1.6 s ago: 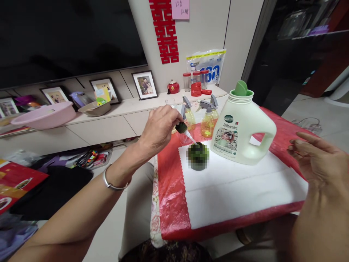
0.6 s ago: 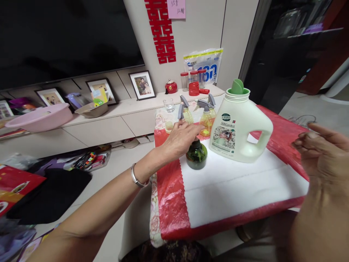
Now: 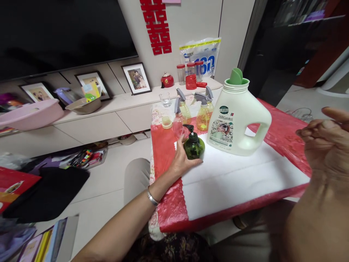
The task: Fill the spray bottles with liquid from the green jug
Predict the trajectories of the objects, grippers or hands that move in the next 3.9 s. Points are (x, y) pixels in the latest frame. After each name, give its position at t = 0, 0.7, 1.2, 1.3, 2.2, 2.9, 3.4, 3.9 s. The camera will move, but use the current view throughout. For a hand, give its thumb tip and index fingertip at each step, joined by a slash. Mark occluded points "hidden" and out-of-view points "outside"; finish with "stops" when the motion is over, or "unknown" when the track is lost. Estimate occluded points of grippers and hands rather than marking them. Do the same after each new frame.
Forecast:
round dark green bottle: (194, 149) (188, 143) (198, 154) stops
black pump head with tube: (191, 133) (177, 120) (198, 137) stops
left hand: (202, 161)/(185, 135) (196, 151)/(188, 131) (208, 165)/(192, 143) (208, 167)/(191, 143) (196, 147)/(195, 139) (193, 147)/(196, 138) (191, 146)/(195, 138) (201, 145)/(196, 140)
right hand: (315, 129)/(324, 110) (314, 127)/(323, 108) (227, 145)/(225, 134) (217, 147)/(214, 138) (203, 144)/(197, 137) (200, 146)/(199, 140) (198, 147)/(198, 140) (201, 149)/(199, 141)

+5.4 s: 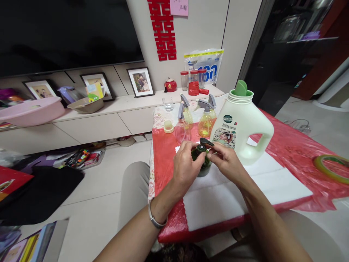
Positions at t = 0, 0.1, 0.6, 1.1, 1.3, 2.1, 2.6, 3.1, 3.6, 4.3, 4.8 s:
round dark green bottle: (202, 163) (202, 163) (202, 163) (202, 163) (202, 163) (202, 163) (200, 162) (201, 161) (213, 156) (250, 123) (263, 111)
black pump head with tube: (204, 144) (204, 145) (204, 146) (203, 145) (203, 145) (202, 145) (202, 146) (204, 144) (234, 129) (264, 107) (275, 99)
left hand: (202, 153)/(200, 147) (202, 153)/(201, 147) (204, 153)/(197, 150) (202, 153)/(201, 148) (202, 153)/(200, 147) (202, 153)/(201, 148) (202, 160)/(198, 144) (205, 172)/(196, 149) (215, 174)/(198, 143) (212, 167)/(216, 161) unknown
right hand: (207, 153)/(203, 151) (207, 154)/(202, 147) (208, 154)/(203, 148) (208, 155)/(203, 149) (208, 155)/(203, 148) (209, 155)/(203, 148) (208, 156)/(203, 148) (199, 170)/(198, 143) (210, 166)/(220, 128) unknown

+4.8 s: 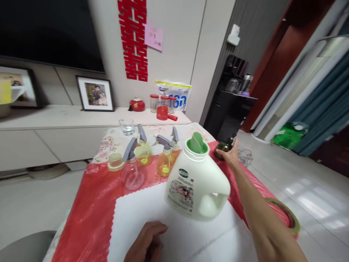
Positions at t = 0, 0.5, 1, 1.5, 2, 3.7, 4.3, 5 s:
black pump head with tube: (231, 140) (228, 143) (224, 145) (224, 145) (224, 145) (224, 145) (224, 145) hidden
ribbed yellow spray bottle: (165, 164) (165, 164) (165, 164) (169, 164) (170, 155) outside outside (145, 255)
grey trigger spray head: (164, 143) (164, 143) (164, 143) (165, 143) (165, 135) hidden outside outside

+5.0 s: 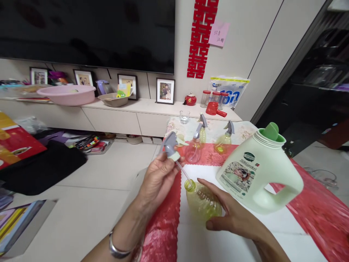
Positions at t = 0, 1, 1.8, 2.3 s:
ribbed yellow spray bottle: (204, 202) (231, 182) (217, 180) (208, 182)
grey trigger spray head: (172, 146) (179, 166) (179, 169) (179, 169)
left hand: (178, 159)/(175, 150) (194, 165)/(187, 168) (208, 182)/(204, 167) (214, 197)/(203, 168)
right hand: (207, 227)/(199, 179) (236, 200)/(226, 163) (220, 191)/(216, 163) (268, 184)/(268, 167)

